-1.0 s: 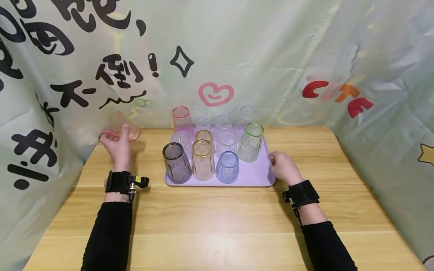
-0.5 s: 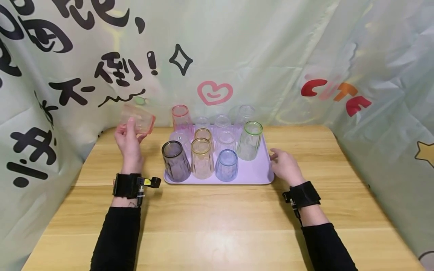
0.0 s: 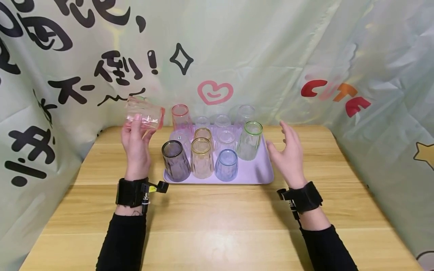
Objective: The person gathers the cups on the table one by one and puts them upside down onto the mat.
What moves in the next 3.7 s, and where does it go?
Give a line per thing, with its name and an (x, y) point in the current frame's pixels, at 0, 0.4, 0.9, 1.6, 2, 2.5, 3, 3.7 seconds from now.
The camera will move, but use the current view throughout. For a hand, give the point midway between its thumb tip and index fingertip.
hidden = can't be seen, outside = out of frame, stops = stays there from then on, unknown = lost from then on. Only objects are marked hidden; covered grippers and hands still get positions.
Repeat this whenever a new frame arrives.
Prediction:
pink translucent glass cup: (144, 114) (159, 113) (193, 122) (220, 137) (231, 134) (251, 132) (258, 144) (255, 163)
left hand: (141, 116) (154, 117) (188, 125) (214, 141) (222, 153) (225, 179) (215, 186) (215, 184)
right hand: (279, 132) (253, 130) (231, 139) (230, 144) (243, 141) (263, 133) (266, 143) (259, 157)

